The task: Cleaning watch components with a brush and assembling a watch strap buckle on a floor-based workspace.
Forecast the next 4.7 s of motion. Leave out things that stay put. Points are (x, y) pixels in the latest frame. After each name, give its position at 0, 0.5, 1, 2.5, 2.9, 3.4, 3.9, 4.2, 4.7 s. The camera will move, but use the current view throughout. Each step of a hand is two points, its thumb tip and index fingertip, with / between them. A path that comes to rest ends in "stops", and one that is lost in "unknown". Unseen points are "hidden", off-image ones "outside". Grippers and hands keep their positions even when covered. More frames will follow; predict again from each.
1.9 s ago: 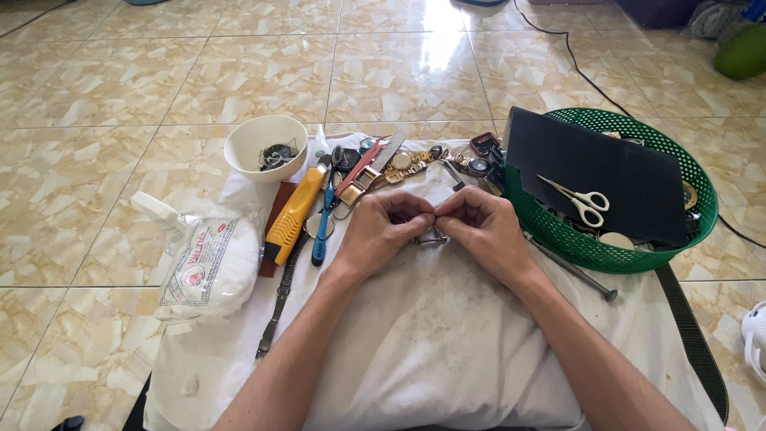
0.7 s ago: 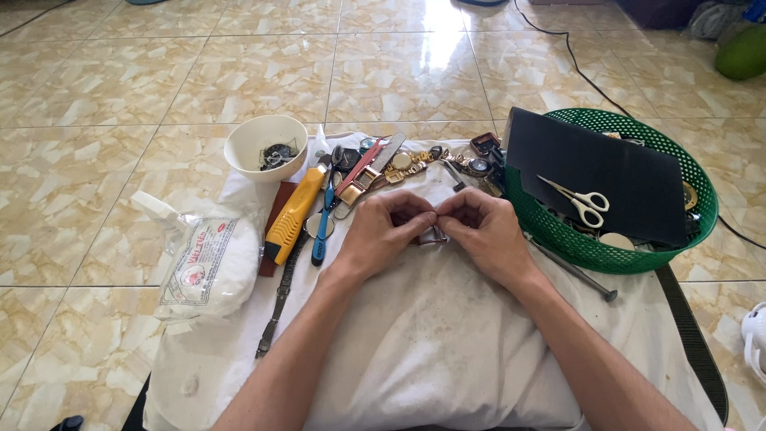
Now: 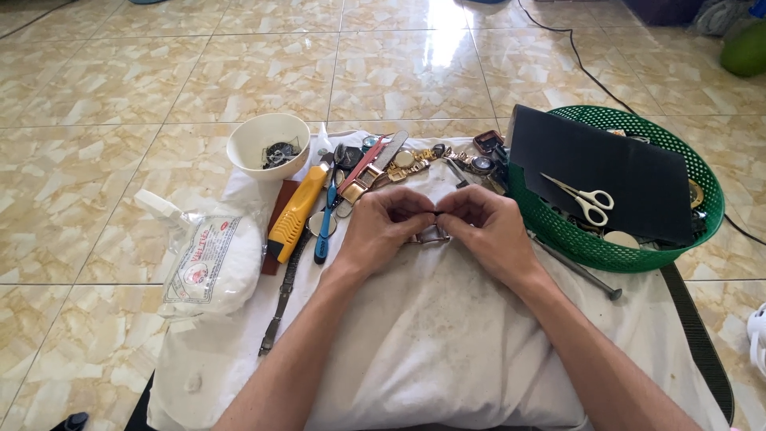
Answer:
rectangular rose-gold watch case: (431, 235) (431, 235) (431, 235) (442, 202) (435, 206) stops
small black piece of sandpaper: (436, 213) (436, 208) (440, 212) (454, 196) (448, 200) (444, 207) (446, 202) stops
left hand: (435, 225)/(434, 211) (432, 218)/(433, 207) (436, 217)/(434, 212) (447, 213)/(445, 189) (452, 221)/(441, 195) (442, 225)/(441, 200) stops
right hand: (442, 223)/(440, 210) (448, 214)/(441, 206) (447, 215)/(442, 206) (461, 201)/(459, 191) (455, 206)/(454, 196) (450, 211)/(448, 201) (456, 202)/(453, 196) stops

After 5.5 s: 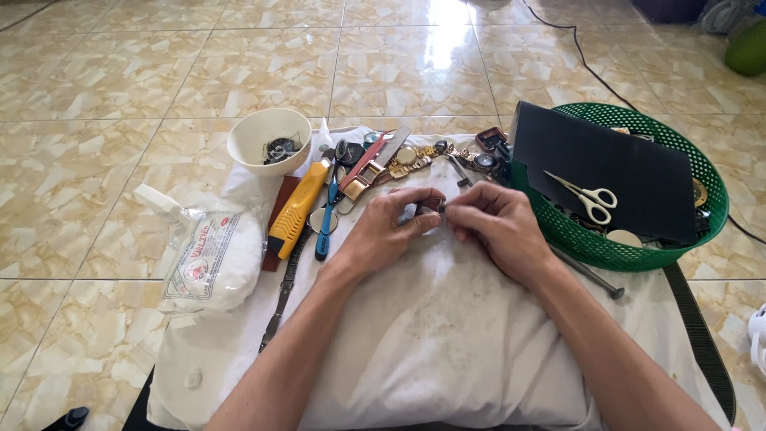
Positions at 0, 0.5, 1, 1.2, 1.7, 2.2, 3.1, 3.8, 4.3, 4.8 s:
rectangular rose-gold watch case: (430, 208) (428, 207) (428, 204) (428, 205) (426, 208) (427, 211) (428, 211) (431, 213) (429, 210) (421, 193)
left hand: (439, 225)/(442, 204) (436, 221)/(441, 203) (437, 222)/(439, 201) (438, 225)/(440, 200) (442, 228)/(439, 197) (441, 235)/(436, 201) (441, 235)/(437, 200) (443, 235)/(442, 205) (443, 232)/(439, 201) (433, 214)/(428, 181)

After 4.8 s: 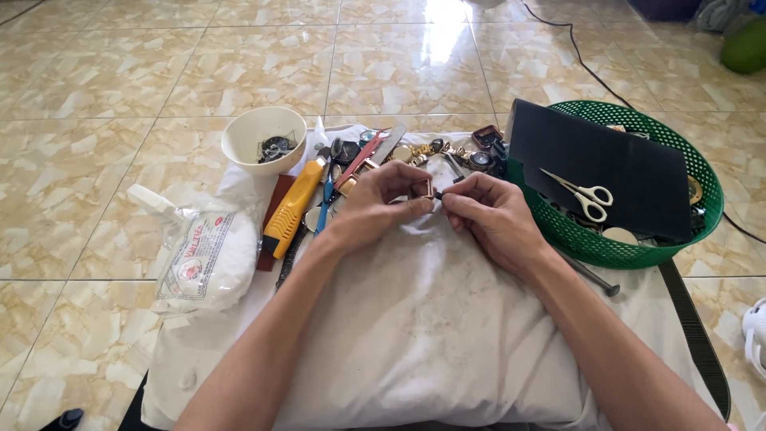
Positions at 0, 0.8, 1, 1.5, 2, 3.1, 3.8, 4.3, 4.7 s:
rectangular rose-gold watch case: (421, 189) (426, 204) stops
small black piece of sandpaper: (438, 195) (438, 200) (438, 201) (440, 198) (441, 200) (437, 213) (439, 207) (436, 214) (438, 202)
left hand: (434, 211)/(429, 178) (436, 228)/(436, 193) (437, 233)/(439, 197) stops
right hand: (444, 201)/(446, 191) (445, 203)/(449, 193) (444, 204)/(451, 193) (448, 201)/(457, 195) (449, 202)/(458, 195) (442, 218)/(455, 205) (444, 214)/(454, 201) (440, 221)/(453, 206) (446, 210)/(455, 199)

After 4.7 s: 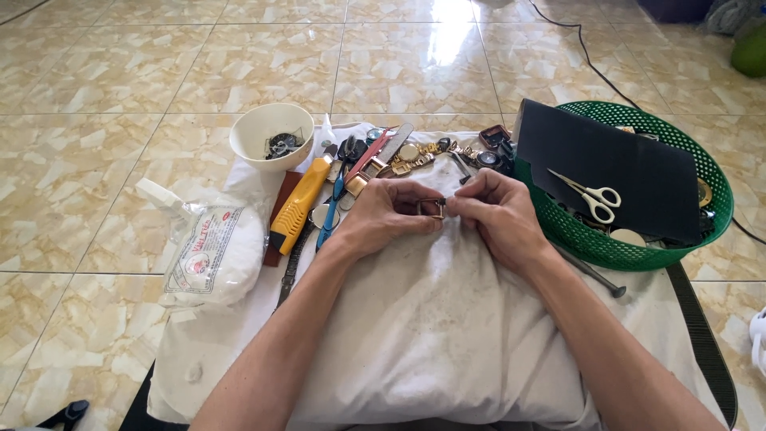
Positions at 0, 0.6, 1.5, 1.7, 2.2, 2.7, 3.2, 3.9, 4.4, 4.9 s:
rectangular rose-gold watch case: (431, 208) (432, 209) (430, 210) (432, 211) (428, 197) (434, 192) (434, 195) (434, 196) (435, 199) (435, 205)
small black piece of sandpaper: (443, 202) (443, 207) (442, 213) (444, 208) (446, 193) (449, 185) (447, 190) stops
left hand: (437, 233)/(441, 201) (437, 234)/(443, 202) (436, 232)/(440, 203) (438, 236)/(442, 204) (446, 218)/(436, 188) (432, 216)/(438, 172) (443, 217)/(438, 180) (440, 218)/(442, 184) (438, 221)/(443, 191) (442, 227)/(440, 194)
right hand: (450, 210)/(460, 200) (452, 213)/(462, 202) (448, 219)/(459, 207) (449, 212)/(460, 200) (450, 197)/(454, 182) (455, 190)/(453, 181) (454, 195)/(454, 185) (450, 199)/(463, 190) stops

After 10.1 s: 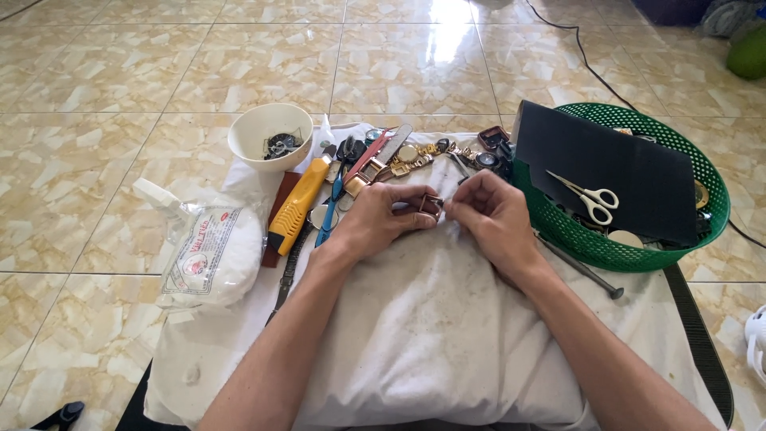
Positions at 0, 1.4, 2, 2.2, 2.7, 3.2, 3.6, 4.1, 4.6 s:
small black piece of sandpaper: (439, 202) (443, 207) (444, 211) (441, 205) (444, 211) (439, 218) (443, 203) (445, 207) (442, 215)
right hand: (451, 210)/(453, 201) (450, 214)/(451, 202) (448, 218)/(448, 205) (449, 213)/(449, 200) (449, 217)/(448, 206) (448, 227)/(448, 216) (452, 210)/(453, 199) (452, 212)/(451, 202) (447, 222)/(449, 209)

